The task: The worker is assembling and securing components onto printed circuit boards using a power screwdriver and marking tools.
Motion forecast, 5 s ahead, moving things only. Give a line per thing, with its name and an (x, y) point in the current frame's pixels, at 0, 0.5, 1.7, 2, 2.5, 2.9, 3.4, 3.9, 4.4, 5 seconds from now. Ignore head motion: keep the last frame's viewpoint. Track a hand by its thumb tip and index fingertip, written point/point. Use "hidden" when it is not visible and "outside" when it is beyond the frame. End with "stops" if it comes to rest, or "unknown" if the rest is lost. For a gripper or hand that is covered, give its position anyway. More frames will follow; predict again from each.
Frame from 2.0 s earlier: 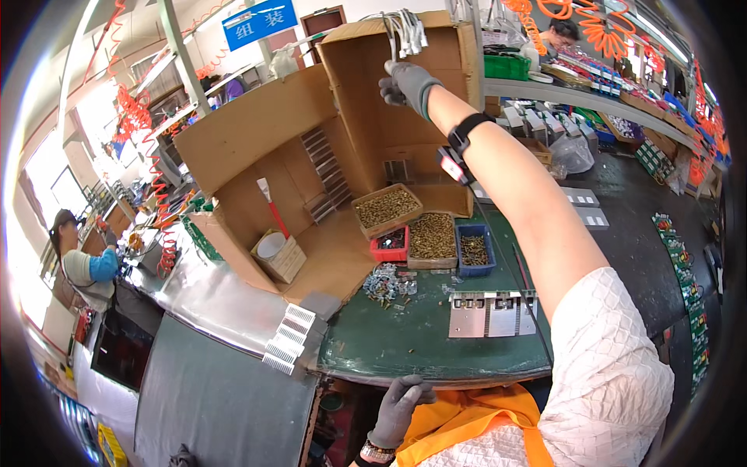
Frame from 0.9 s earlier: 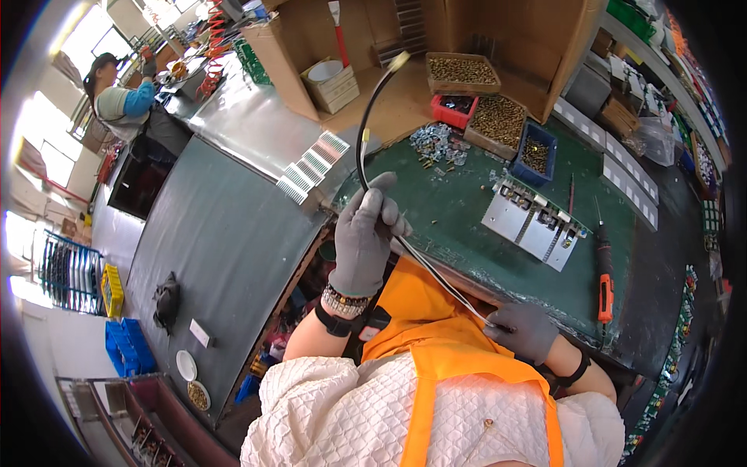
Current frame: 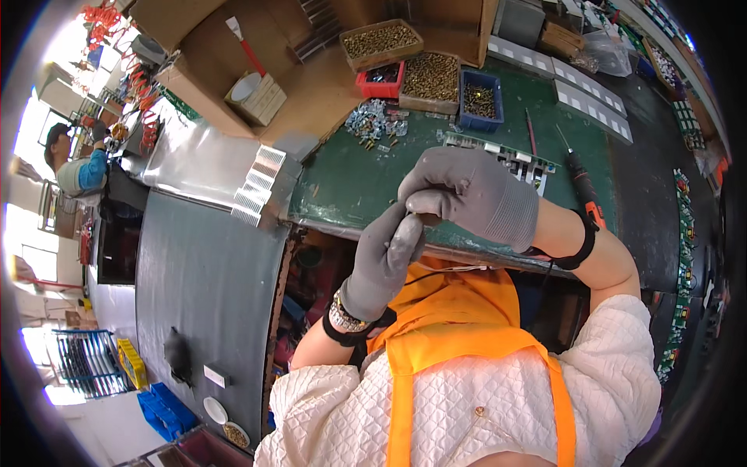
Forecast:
black and white sensor wire harness: (430, 272) (427, 276) (415, 256) (382, 250) (394, 261) (387, 257) (387, 257) (387, 259) (334, 228) (341, 234)
red-handled brush: (249, 50) (249, 50) (249, 50) (249, 50) (245, 51) (243, 50) (249, 64) (262, 90) (278, 49) (275, 59)
left hand: (413, 217)/(429, 220) (421, 227)/(441, 234) (407, 214)/(410, 204) (373, 206)/(377, 206) (378, 198)/(380, 200) (375, 198)/(379, 201) (376, 198)/(381, 201) (371, 197)/(376, 201) (308, 170)/(316, 172) (314, 170)/(318, 171)
right hand: (417, 200)/(411, 188) (427, 213)/(430, 203) (414, 194)/(424, 188) (372, 190)/(386, 180) (250, 70)/(247, 62) (247, 42)/(235, 28) (238, 82)/(250, 82) (244, 92)/(253, 94) (278, 81)/(280, 88) (264, 105)/(303, 113)

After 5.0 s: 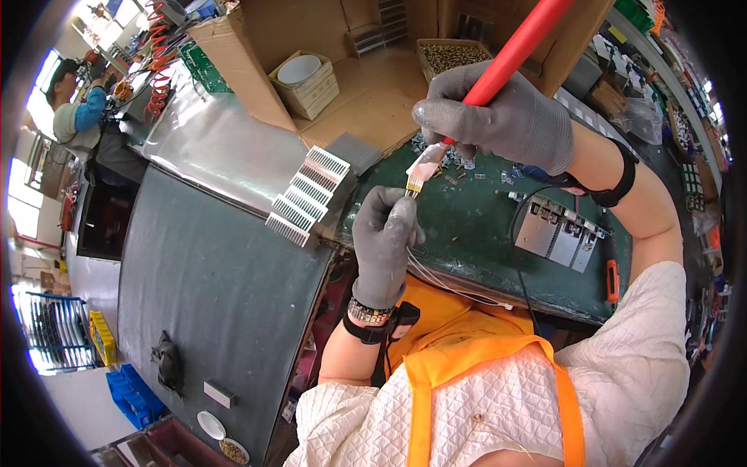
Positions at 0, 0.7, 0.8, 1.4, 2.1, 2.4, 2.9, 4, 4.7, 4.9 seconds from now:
black and white sensor wire harness: (430, 277) (426, 287) (423, 294) (423, 300) (422, 300) (428, 295) (476, 210) (508, 175) stops
red-handled brush: (493, 79) (482, 52) (466, 66) (321, 16) (331, 22) stops
orange and black power screwdriver: (612, 271) (612, 271) (612, 271) (612, 271) (612, 271) (612, 271) (612, 271) (687, 318) (675, 309) (673, 310)
left hand: (407, 198)/(408, 199) (422, 201)/(423, 204) (429, 204)/(427, 206) (435, 210)/(430, 210) (428, 209)/(425, 210) (418, 206)/(419, 207) (495, 109)/(492, 116) (434, 56)/(430, 51) (561, 280)/(551, 264) (560, 278)/(549, 264)
right hand: (415, 118)/(444, 140) (394, 60)/(392, 63) (397, 45)/(383, 42) (321, 4)/(306, 5) (430, 72)/(406, 55) unknown

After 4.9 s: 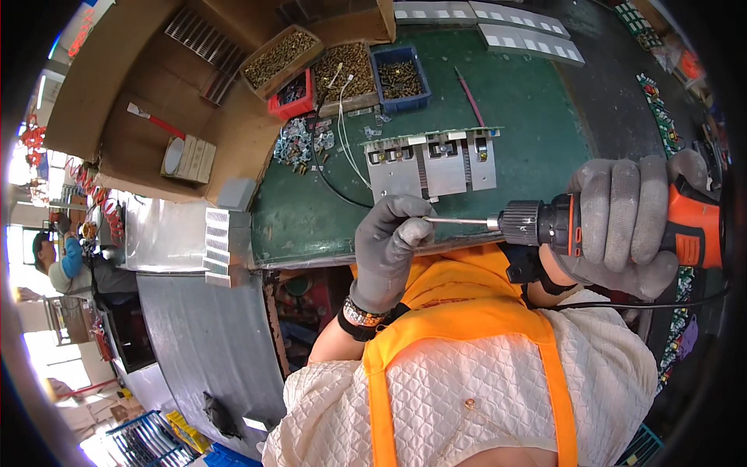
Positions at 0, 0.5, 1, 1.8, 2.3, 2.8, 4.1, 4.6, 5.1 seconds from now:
orange and black power screwdriver: (613, 224) (611, 208) (624, 176) (614, 142) (618, 133) (679, 176) (662, 188) (701, 209) (644, 194)
green circuit board with heat sinks: (431, 163) (431, 163) (437, 165) (445, 157) stops
small brass screw: (424, 218) (439, 224) (453, 190) (460, 175) (455, 177) hidden hidden (519, 188) (414, 188)
left hand: (423, 226)/(420, 210) (435, 230)/(435, 220) (427, 200)/(376, 128) (296, 85)/(297, 86) (305, 85)/(304, 88) (289, 98)/(282, 97) (444, 28)/(444, 33) (322, 106)/(329, 100) (391, 181)/(405, 168)
right hand: (650, 285)/(688, 175) (676, 240)/(675, 116) (674, 190)/(668, 115) (662, 169)/(656, 100) (659, 165)/(649, 93) (642, 183)/(648, 107) (661, 209)/(661, 132) (703, 250)/(715, 171) (666, 244)/(689, 145)

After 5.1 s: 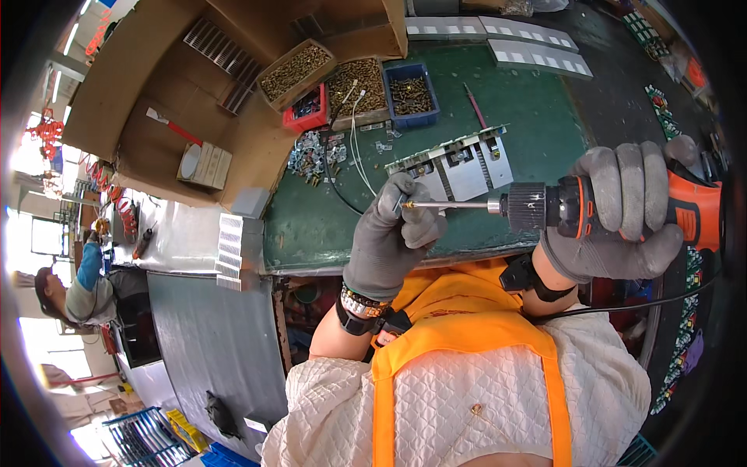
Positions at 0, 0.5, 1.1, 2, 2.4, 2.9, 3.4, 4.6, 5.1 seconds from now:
black and white sensor wire harness: (355, 158) (355, 158) (355, 158) (377, 210) (403, 221) (399, 227) (395, 231) (385, 234) (383, 236)
orange and black power screwdriver: (613, 207) (611, 224) (610, 181) (577, 181) (547, 205) (500, 240) (455, 239) (376, 265) (440, 251)
small brass screw: (410, 204) (409, 200) (407, 172) (409, 193) (388, 198) (358, 212) (342, 222) (308, 227) (338, 219)
small metal clamp plate: (399, 203) (397, 190) (404, 174) (425, 196) (421, 193) (417, 191) (418, 192) (409, 193) (416, 191)
left hand: (392, 197)/(406, 184) (391, 193)/(411, 180) (357, 140)/(360, 126) (358, 172)/(356, 172) (394, 207)/(389, 205) (391, 204)/(386, 200) (398, 203)/(394, 197) stops
right hand: (655, 255)/(679, 153) (641, 277)/(682, 172) (660, 212)/(667, 110) (592, 213)/(589, 87) (534, 246)/(547, 99) (461, 288)/(448, 124) (434, 261)/(405, 117) (392, 315)/(343, 183) (443, 296)/(412, 165)

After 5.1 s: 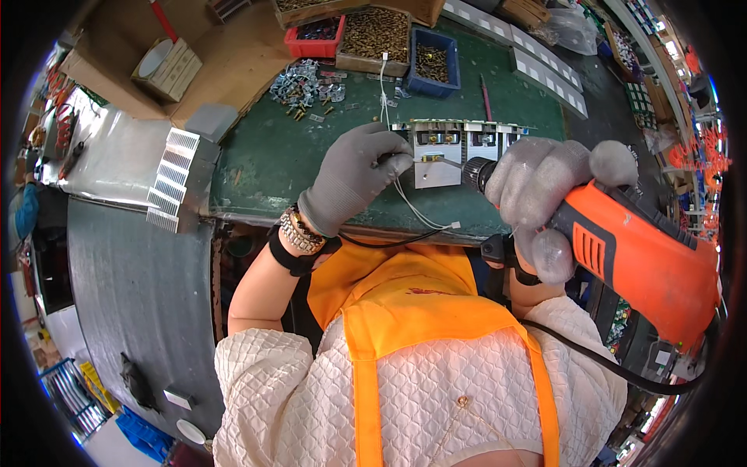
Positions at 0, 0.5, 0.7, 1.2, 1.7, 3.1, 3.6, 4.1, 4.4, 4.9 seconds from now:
black and white sensor wire harness: (404, 196) (403, 199) (402, 200) (398, 189) (416, 202) (407, 167) stops
orange and black power screwdriver: (595, 231) (596, 235) (594, 237) (583, 133) (557, 167) (670, 238) (653, 198) (644, 188) stops
green circuit board with heat sinks: (463, 152) (463, 152) (463, 152) (462, 153) (468, 146) (486, 149) stops
small brass screw: hidden hidden hidden hidden hidden hidden (461, 139) (460, 162) (488, 137) (495, 137)
left hand: (406, 162)/(404, 154) (406, 163)/(403, 154) (404, 163)/(402, 155) (406, 117)/(393, 146) (413, 163)/(417, 130) outside (468, 157)/(458, 144) (470, 172)/(455, 163) (349, 24)/(347, 12) (318, 31)/(313, 35)
right hand: (544, 278)/(627, 150) (529, 270)/(615, 111) (521, 262)/(615, 86) (575, 139)/(564, 108) (552, 174)/(534, 148) (676, 275)/(685, 228) (678, 262)/(702, 190) (680, 243)/(692, 165) (677, 210)/(675, 150) (674, 217)/(675, 151)

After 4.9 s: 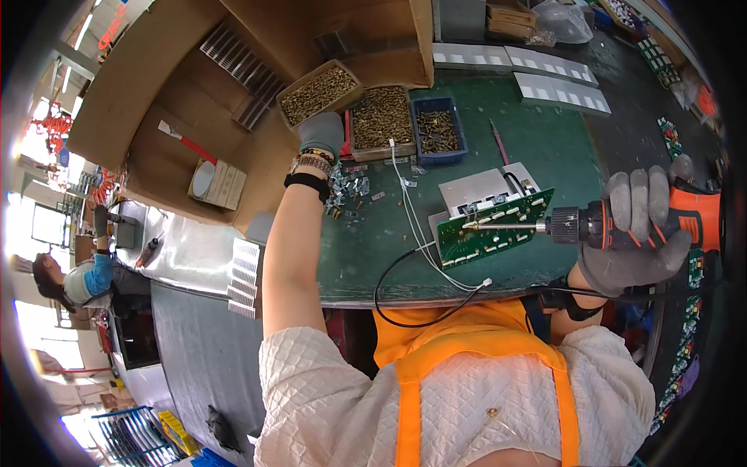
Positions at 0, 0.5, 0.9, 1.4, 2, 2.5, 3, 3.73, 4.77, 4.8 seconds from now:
black and white sensor wire harness: (420, 243) (420, 243) (420, 243) (420, 243) (420, 243) (422, 256) (423, 262) (414, 258) (399, 275) (399, 275)
orange and black power screwdriver: (640, 222) (625, 221) (615, 245) (608, 230) (620, 160) (609, 154) (609, 154) (573, 115) (476, 101) (473, 102)
small brass screw: (470, 226) (450, 202) (446, 220) (455, 201) (474, 186) (466, 192) (468, 197) (465, 187) stops
small metal clamp plate: hidden (421, 200) (422, 214) (429, 195) (471, 187) (464, 192) (465, 198) (463, 188) stops
left hand: (333, 125)/(332, 129) (408, 201)/(406, 200) (409, 217)/(408, 212) (410, 205)/(416, 197) (396, 162)/(392, 161) (426, 200)/(403, 201) (416, 211)/(410, 210) (421, 203)/(424, 202) (439, 214)/(438, 205) (438, 215)/(437, 205)
right hand: (683, 248)/(679, 155) (677, 279)/(691, 168) (654, 321)/(685, 196) (647, 299)/(669, 184) (670, 171)/(641, 94) (658, 162)/(627, 89) (657, 153)/(627, 87) (614, 82)/(571, 85) (454, 38)/(439, 30) (449, 38)/(434, 29)

